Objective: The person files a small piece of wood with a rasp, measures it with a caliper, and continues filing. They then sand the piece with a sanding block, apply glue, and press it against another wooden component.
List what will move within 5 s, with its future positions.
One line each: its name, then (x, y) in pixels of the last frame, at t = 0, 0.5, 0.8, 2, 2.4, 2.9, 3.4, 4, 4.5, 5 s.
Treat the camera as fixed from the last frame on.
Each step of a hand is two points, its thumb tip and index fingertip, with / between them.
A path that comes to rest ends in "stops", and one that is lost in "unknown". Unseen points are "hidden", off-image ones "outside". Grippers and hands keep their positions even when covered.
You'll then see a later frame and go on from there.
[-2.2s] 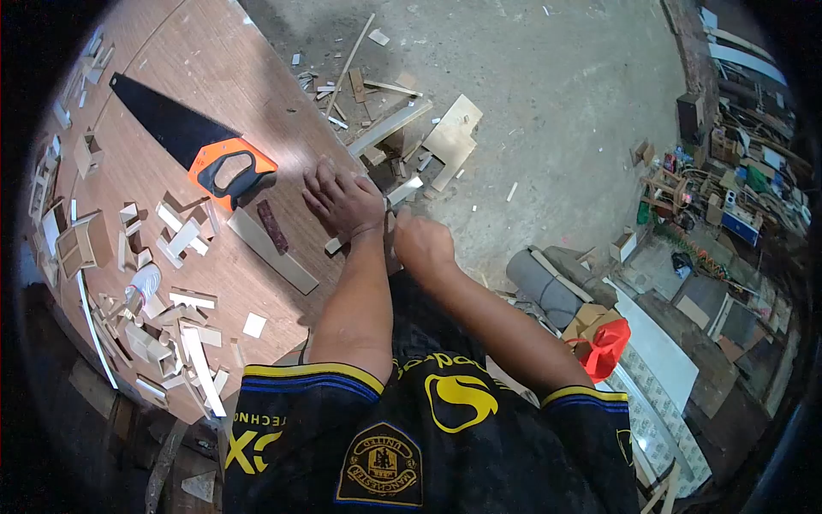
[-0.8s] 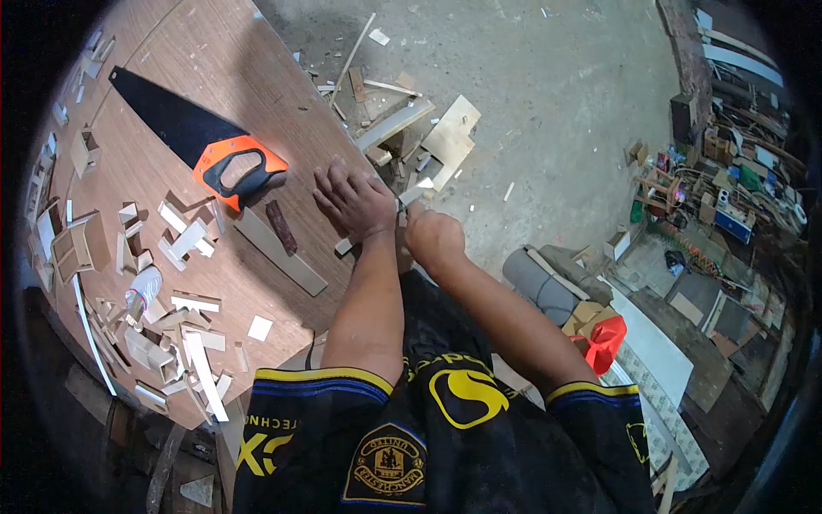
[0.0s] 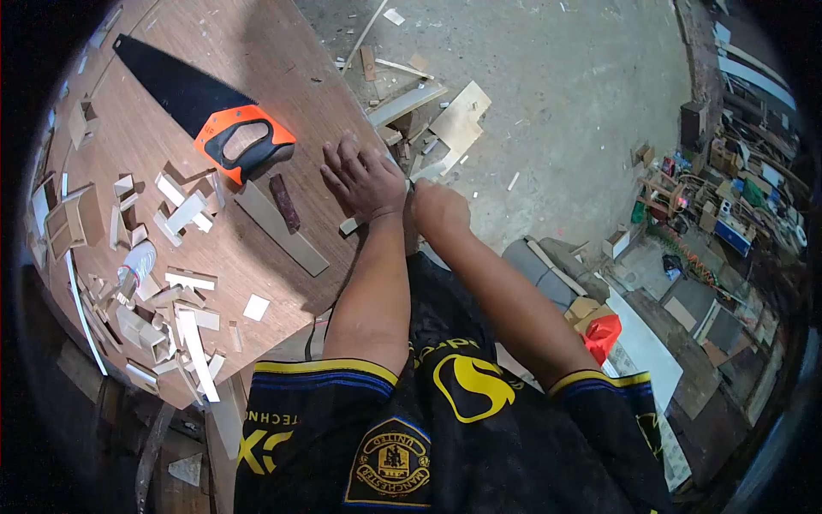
long metal file with dark handle: (411, 186) (415, 190) (412, 188) (412, 189) (412, 186) (413, 187) (416, 189) (413, 187) (419, 202) (422, 204)
left hand: (376, 150)/(364, 140) (379, 154)/(363, 144) (377, 153)/(366, 144) (378, 153)/(369, 148) (377, 155)/(365, 143) (378, 155)/(363, 144) (378, 153)/(358, 135) (375, 153)/(367, 144) (377, 155)/(368, 149) (391, 162)/(381, 156)
right hand: (419, 191)/(426, 194) (424, 203)/(432, 206) (431, 210)/(432, 204) (423, 203)/(424, 198) (426, 204)/(419, 189) (430, 213)/(423, 193) (439, 221)/(431, 204) (425, 211)/(420, 197) (504, 209)/(498, 183) (516, 311)/(510, 311)

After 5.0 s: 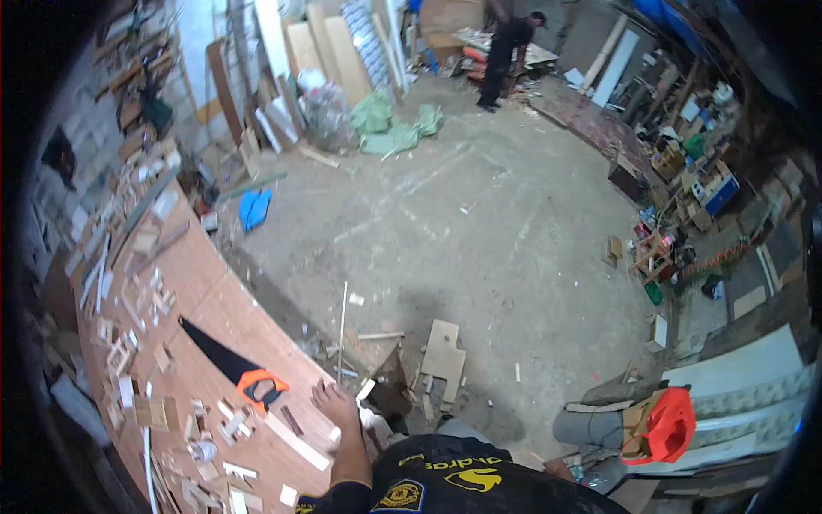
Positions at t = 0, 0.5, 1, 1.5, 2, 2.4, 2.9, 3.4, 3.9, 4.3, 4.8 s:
small pale wooden strip: (365, 391) (361, 387) (401, 372) (470, 385) (489, 392) (478, 393) (452, 408) (392, 449) (328, 468) (336, 441) (401, 405)
long metal file with dark handle: (370, 407) (365, 402) (385, 381) (461, 398) (483, 404) (496, 410) (467, 426) (378, 463) (307, 480) (318, 459) (393, 419)
left hand: (337, 386)/(332, 385) (363, 405)/(354, 391) (403, 387)/(398, 390) (461, 403)/(464, 384) (482, 404)/(475, 391) (479, 408)/(472, 415) (454, 421)/(447, 430) (377, 457)/(400, 468) (310, 476)/(335, 487) (322, 457)/(347, 463) (413, 424)/(398, 425)
right hand: (539, 463)/(534, 466) (545, 414)/(540, 414) (519, 390)/(514, 388) (529, 376)/(521, 361) (506, 424)/(494, 398) (521, 421)/(510, 404) (498, 436)/(486, 424) (437, 472)/(420, 459) (369, 498)/(353, 485) (378, 476)/(364, 461) (446, 440)/(435, 424)

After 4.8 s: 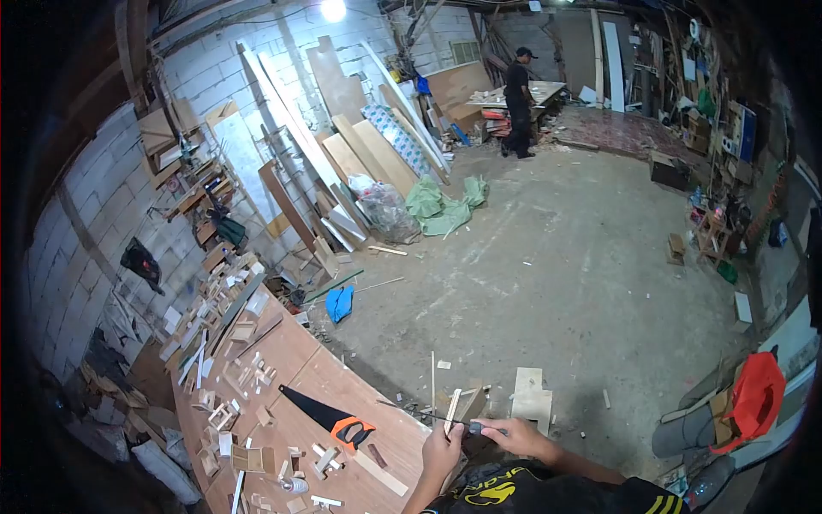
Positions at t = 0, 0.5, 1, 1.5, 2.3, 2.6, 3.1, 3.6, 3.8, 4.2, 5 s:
small pale wooden strip: (451, 411) (510, 380) (528, 381) (533, 388) (493, 421) (450, 461) outside outside outside (396, 452) (481, 424)
long metal file with dark handle: (439, 418) (504, 387) (524, 389) (539, 401) (481, 432) (435, 472) outside outside outside (386, 463) (487, 429)
left hand: (460, 425)/(452, 431) (512, 393)/(501, 402) (522, 388)/(521, 408) (526, 393)/(538, 416) (488, 430)/(491, 443) (442, 473)/(458, 487) outside outside outside (396, 473)/(387, 471) (478, 432)/(470, 437)
right hand: (484, 433)/(477, 422) (544, 402)/(535, 391) (561, 403)/(551, 392) (565, 408)/(555, 398) (530, 437)/(520, 426) (489, 478)/(479, 468) outside outside outside (440, 481)/(413, 471) (499, 433)/(494, 427)

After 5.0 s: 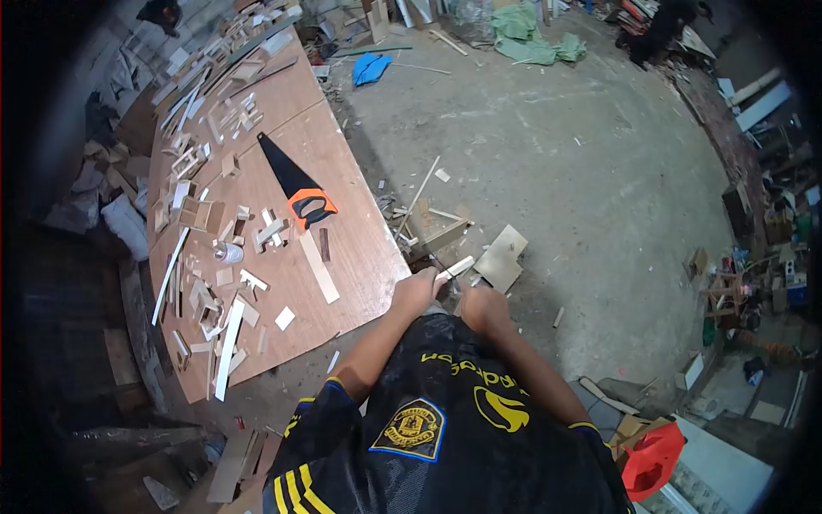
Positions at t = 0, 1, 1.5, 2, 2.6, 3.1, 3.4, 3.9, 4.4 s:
small pale wooden strip: (452, 271) (385, 212) (391, 199) stops
long metal file with dark handle: (456, 283) (385, 195) (383, 195) (381, 193) (378, 188) (381, 194) (385, 196) (381, 187) (388, 196)
left hand: (444, 279)/(432, 278) (378, 194)/(371, 190) (376, 191)/(369, 185) (375, 196)/(375, 189) stops
right hand: (465, 297)/(464, 285) (394, 206)/(398, 207) (391, 199)/(396, 205) (391, 203)/(396, 206) (392, 195)/(396, 199) (397, 197)/(400, 201) (397, 203)/(398, 207) (393, 191)/(397, 197) (404, 205)/(404, 206)

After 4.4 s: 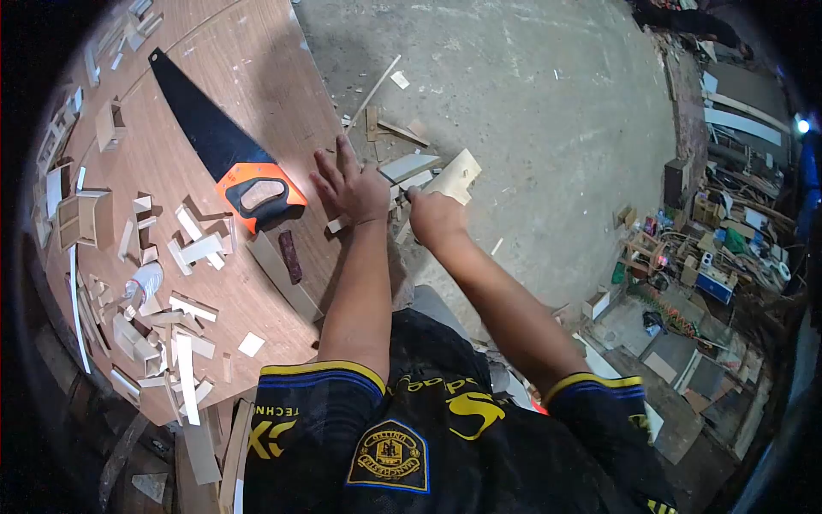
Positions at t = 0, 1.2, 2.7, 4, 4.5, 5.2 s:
long metal file with dark handle: (392, 181) (384, 207) (385, 207) (389, 210) (386, 207) (386, 201)
left hand: (374, 168)/(372, 161) (362, 176)/(350, 164) (353, 171)/(343, 164) (353, 168)/(342, 158) (354, 166)/(344, 161) (353, 170)/(344, 165)
right hand: (422, 208)/(416, 200) (406, 236)/(402, 223) (392, 220)/(401, 223) (399, 229)/(402, 229) (395, 228)/(398, 228) (401, 216)/(399, 215)

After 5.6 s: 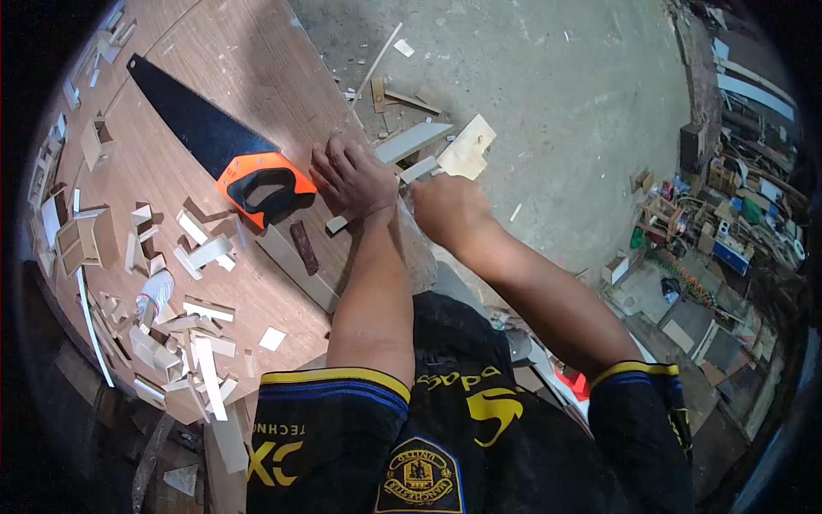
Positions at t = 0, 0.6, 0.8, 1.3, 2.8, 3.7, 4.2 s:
small pale wooden strip: (408, 175) (409, 172) (409, 175) (401, 188) (586, 412) (462, 467) (391, 512)
long metal file with dark handle: (402, 180) (399, 179) (401, 180) (419, 201) (570, 412) (461, 494) outside
left hand: (362, 146)/(349, 139) (359, 145)/(346, 137) (362, 149)/(349, 138) (381, 153)/(361, 145) (583, 422)/(581, 408) (463, 477)/(452, 459) (401, 512)/(390, 502)
right hand: (423, 198)/(427, 204) (415, 193)/(414, 192) (427, 201)/(421, 201) (440, 219)/(434, 201) (584, 412)/(588, 403) (503, 481)/(507, 475) outside

